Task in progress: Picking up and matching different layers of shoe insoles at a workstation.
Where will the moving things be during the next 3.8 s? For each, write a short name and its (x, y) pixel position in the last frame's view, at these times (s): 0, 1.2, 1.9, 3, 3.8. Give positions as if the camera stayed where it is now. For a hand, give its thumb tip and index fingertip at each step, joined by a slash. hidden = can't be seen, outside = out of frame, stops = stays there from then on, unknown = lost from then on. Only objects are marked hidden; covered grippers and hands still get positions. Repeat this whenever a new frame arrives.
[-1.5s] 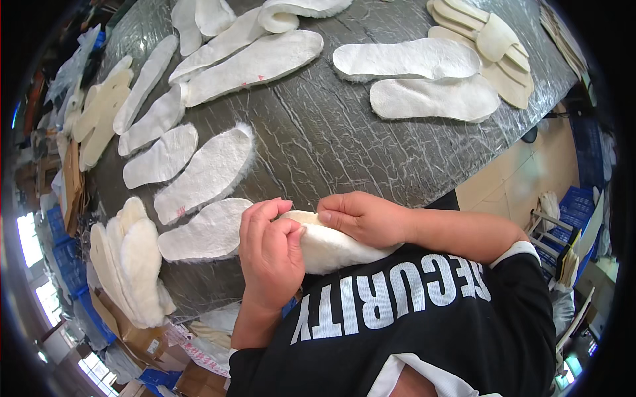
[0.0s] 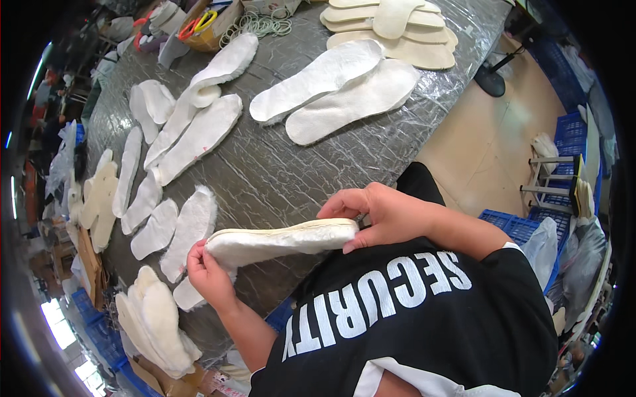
layered white fleece and cream insole: (281, 240) (310, 198) (291, 216) (300, 222) (329, 210)
left hand: (203, 249)/(204, 244) (254, 246)/(262, 249) (246, 252)/(260, 252) (290, 260)/(296, 262) (374, 284)/(313, 231)
right hand: (346, 250)/(321, 218) (358, 195)/(349, 118) (331, 184)/(324, 172) (310, 254)/(322, 220) (358, 239)/(357, 233)

